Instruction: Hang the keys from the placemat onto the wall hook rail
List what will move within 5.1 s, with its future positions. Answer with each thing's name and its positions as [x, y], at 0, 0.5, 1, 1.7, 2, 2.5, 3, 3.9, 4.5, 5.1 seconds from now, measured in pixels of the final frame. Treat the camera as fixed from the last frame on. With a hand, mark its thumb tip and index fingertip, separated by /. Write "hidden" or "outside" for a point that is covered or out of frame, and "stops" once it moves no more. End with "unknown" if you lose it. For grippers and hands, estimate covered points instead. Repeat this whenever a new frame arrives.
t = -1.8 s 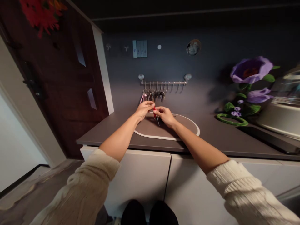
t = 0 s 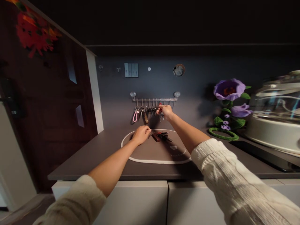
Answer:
keys with dark brown leather fob: [156, 137] [156, 137] [156, 137] [156, 137] [156, 137] [156, 137] [156, 136] [156, 134] [156, 127] [156, 126]
left hand: [150, 130]/[150, 132] [150, 130]/[150, 132] [150, 130]/[150, 132] [149, 130]/[150, 131] [151, 132]/[153, 131] [156, 134]/[156, 134] [155, 133]/[155, 136] [154, 125]/[155, 127] [150, 120]/[151, 121] [151, 120]/[153, 120]
right hand: [159, 105]/[159, 107] [159, 107]/[160, 108] [160, 110]/[159, 112] [163, 116]/[162, 114] [163, 125]/[161, 123] [164, 130]/[162, 127] [164, 129]/[162, 127] [163, 128]/[161, 126] [161, 124]/[160, 125] [162, 121]/[162, 123]

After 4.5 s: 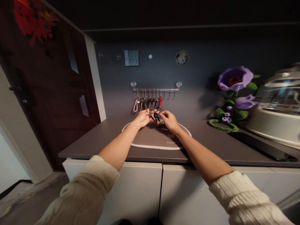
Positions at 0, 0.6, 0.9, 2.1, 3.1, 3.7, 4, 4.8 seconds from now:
keys with dark brown leather fob: [155, 117] [156, 116] [156, 117] [156, 117] [162, 109] [165, 105] stops
left hand: [150, 110]/[151, 110] [151, 110]/[153, 110] [155, 111]/[154, 113] [157, 109]/[157, 112] [153, 107]/[154, 111] [153, 108]/[153, 113] [153, 108]/[153, 112] [151, 109]/[152, 112]
right hand: [160, 114]/[159, 115] [162, 111]/[161, 113] [164, 108]/[164, 110] [159, 113]/[160, 113] [168, 98]/[169, 101] [166, 98]/[167, 98] [166, 98]/[167, 99] [166, 99]/[168, 102]

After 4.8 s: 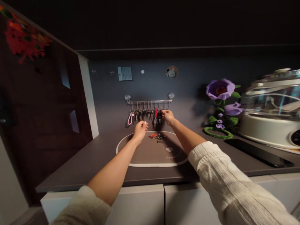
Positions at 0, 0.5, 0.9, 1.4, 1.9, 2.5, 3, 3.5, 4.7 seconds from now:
dark key bunch with silver keys: [159, 137] [159, 137] [159, 137] [159, 137] [159, 136] [157, 135] [155, 135] [155, 133] [160, 127]
left hand: [146, 122]/[148, 125] [146, 122]/[147, 125] [149, 128]/[150, 129] [152, 134]/[153, 134] [152, 134]/[154, 134] [156, 131]/[156, 132] [155, 128]/[155, 129] [152, 123]/[151, 124] [156, 126]/[155, 127]
right hand: [160, 110]/[162, 113] [165, 112]/[166, 113] [162, 124]/[162, 125] [161, 134]/[159, 134] [160, 134]/[160, 134] [157, 130]/[157, 129] [156, 127]/[156, 127] [155, 129]/[156, 129] [163, 119]/[163, 121]

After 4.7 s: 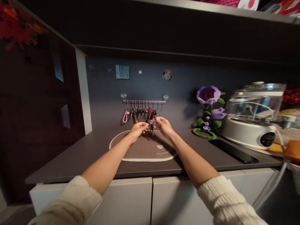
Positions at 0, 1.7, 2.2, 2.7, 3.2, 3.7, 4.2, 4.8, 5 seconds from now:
dark key bunch with silver keys: [153, 125] [159, 115] stops
left hand: [150, 125]/[149, 125] [145, 121]/[145, 126] [143, 121]/[143, 125] [142, 122]/[142, 125] [140, 129]/[142, 130] [142, 133]/[143, 132] [142, 127]/[143, 128] [142, 125]/[143, 125] [143, 124]/[143, 124]
right hand: [156, 118]/[156, 120] [160, 107]/[160, 110] [161, 110]/[161, 112] unknown

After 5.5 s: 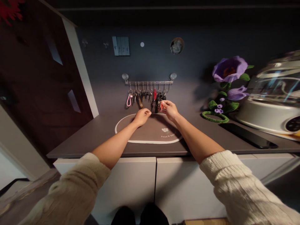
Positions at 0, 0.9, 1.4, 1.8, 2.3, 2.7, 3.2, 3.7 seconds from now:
keys with orange tag: [162, 106] [174, 92] [173, 96] stops
left hand: [150, 113]/[151, 114] [152, 117]/[153, 118] [151, 116]/[153, 118] [151, 116]/[152, 117] [148, 111]/[138, 95] [139, 134]/[126, 107] [136, 121]/[125, 101] [138, 97]/[130, 93]
right hand: [161, 101]/[161, 103] [172, 88]/[173, 89] [171, 92]/[172, 92] [172, 96]/[172, 94] [166, 101]/[171, 93] [158, 130]/[172, 105] [160, 117]/[166, 99] [166, 96]/[175, 92]

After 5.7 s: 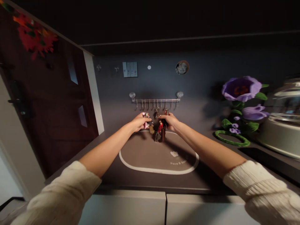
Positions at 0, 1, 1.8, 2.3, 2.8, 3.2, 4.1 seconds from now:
keys with red tag: [160, 129] [153, 141] [153, 141] hidden hidden hidden hidden
keys with pink loop strap: [146, 123] [141, 140] [138, 141] [138, 141] [138, 141] [138, 141] hidden
small bunch of black-headed keys: [156, 114] [156, 110] [160, 134] hidden hidden hidden hidden
left hand: [153, 120]/[150, 116] [144, 148]/[144, 137] [142, 138]/[140, 127] [127, 128]/[125, 145] [121, 129]/[122, 146] [130, 124]/[131, 136] [147, 134]/[145, 137]
right hand: [158, 116]/[162, 113] [157, 108]/[157, 110] [162, 137]/[160, 133] [166, 127]/[170, 145] [172, 129]/[173, 147] [154, 123]/[154, 136] [152, 132]/[149, 131]

